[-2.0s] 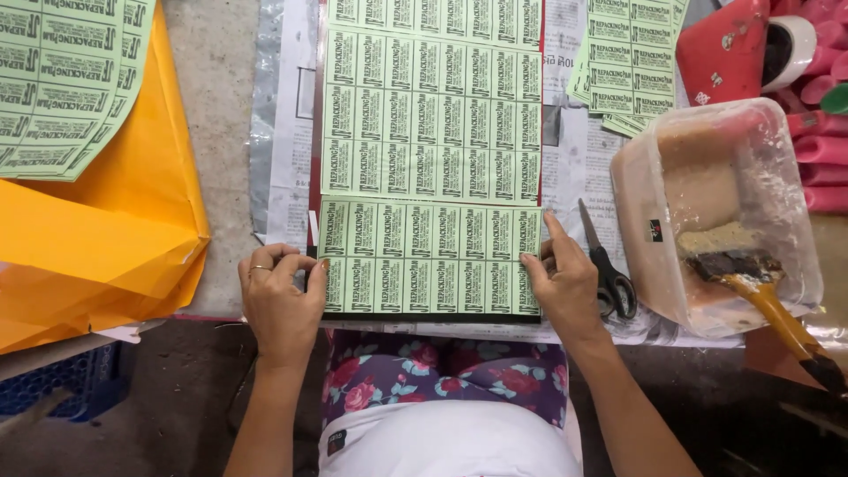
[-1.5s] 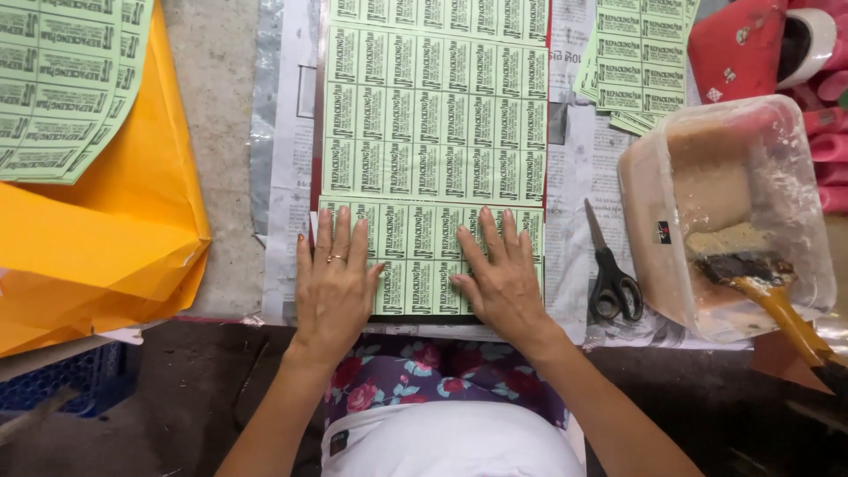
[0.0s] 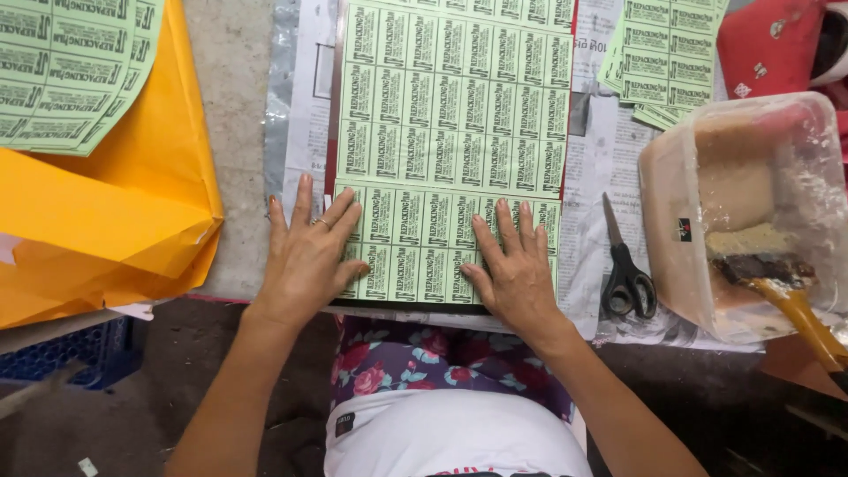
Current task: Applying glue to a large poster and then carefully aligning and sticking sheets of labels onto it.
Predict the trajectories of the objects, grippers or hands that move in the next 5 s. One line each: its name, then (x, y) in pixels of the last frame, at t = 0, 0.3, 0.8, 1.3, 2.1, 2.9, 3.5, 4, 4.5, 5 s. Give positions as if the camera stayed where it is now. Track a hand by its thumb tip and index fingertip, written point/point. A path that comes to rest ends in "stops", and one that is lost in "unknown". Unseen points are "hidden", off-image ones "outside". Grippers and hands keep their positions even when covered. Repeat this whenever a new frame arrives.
poster covered with green labels: (453, 119) (453, 119) (453, 119) (453, 119) (453, 119) (453, 119) (460, 106) (460, 110) (460, 111) (461, 102)
left hand: (369, 266)/(360, 205) (345, 289)/(357, 206) (341, 291)/(355, 209) (325, 286)/(316, 220) (322, 326)/(313, 296) (316, 302)/(316, 286) (367, 293)/(335, 250) (369, 289)/(338, 250) (354, 285)/(328, 254) (306, 171)/(370, 166)
right hand: (461, 266)/(472, 220) (387, 280)/(386, 239) (528, 302)/(514, 268) (543, 319)/(542, 282) (544, 320)/(533, 285) (469, 325)/(458, 292) (380, 299)/(362, 249) (379, 294)/(361, 251) (401, 264)/(380, 225) (410, 393)/(390, 363)

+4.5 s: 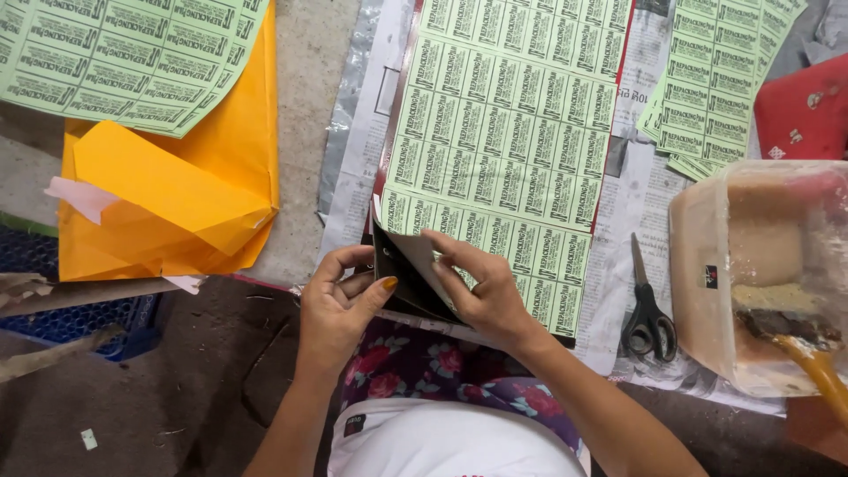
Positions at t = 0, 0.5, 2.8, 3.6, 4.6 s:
yellow-handled glue brush: (798, 344) (798, 344) (808, 352) (818, 318) (633, 13)
left hand: (392, 282)/(372, 251) (371, 172)/(419, 178) (368, 251)/(368, 222) (400, 221)/(387, 190) (416, 219)/(412, 171)
right hand: (438, 268)/(425, 230) (438, 383)/(425, 350) (826, 425)/outside outside (677, 47)/(666, 34)

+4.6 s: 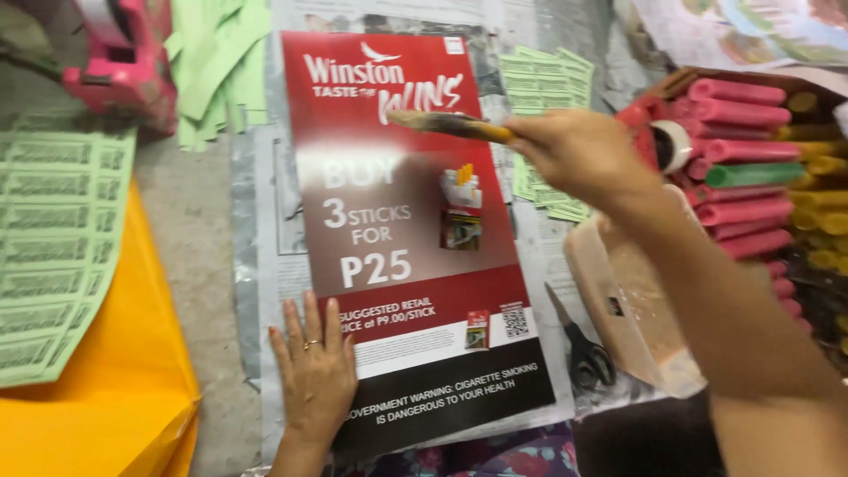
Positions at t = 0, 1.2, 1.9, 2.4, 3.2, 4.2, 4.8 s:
yellow-handled glue brush: (477, 129) (352, 96) (361, 187) (385, 76) (441, 95) (513, 259) (483, 321)
left hand: (352, 341)/(334, 299) (353, 339)/(328, 293) (351, 337)/(327, 291) (350, 338)/(328, 293) (348, 338)/(330, 292) (347, 342)/(335, 304) (393, 437)/(367, 376)
right hand: (520, 152)/(508, 139) (378, 113)/(382, 118) (395, 180)/(402, 193) (403, 93)/(407, 100) (468, 111)/(463, 110) (559, 285)/(528, 258) (535, 329)/(501, 303)

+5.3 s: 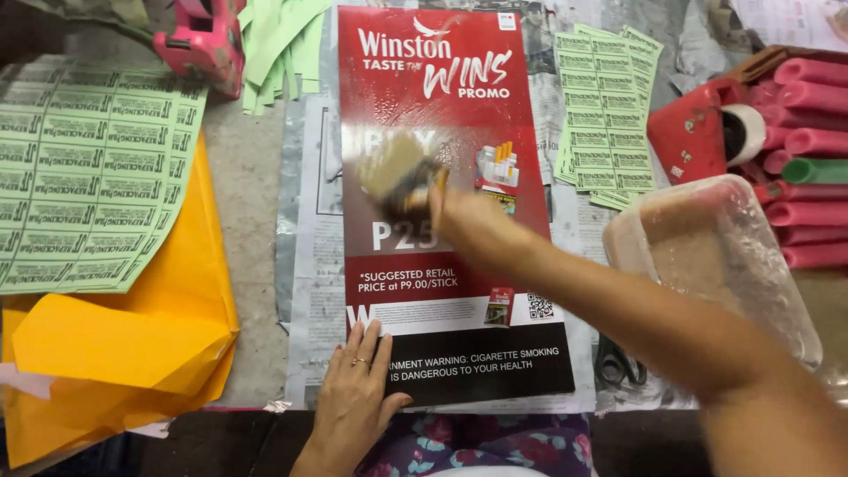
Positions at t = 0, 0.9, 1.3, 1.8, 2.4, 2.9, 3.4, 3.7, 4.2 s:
yellow-handled glue brush: (417, 193) (463, 350) (505, 331) (458, 221) (438, 362) (583, 309) (549, 355) (584, 217) (580, 319)
left hand: (410, 401)/(390, 337) (392, 411)/(368, 374) (371, 411)/(357, 389) (372, 412)/(361, 391) (369, 414)/(359, 406) (364, 414)/(367, 408) stops
right hand: (457, 211)/(439, 187) (514, 377)/(473, 348) (548, 354)/(523, 331) (481, 243)/(489, 254) (472, 374)/(477, 363) (606, 327)/(610, 327) (578, 358)/(581, 351) (626, 218)/(641, 236) (623, 337)/(624, 337)

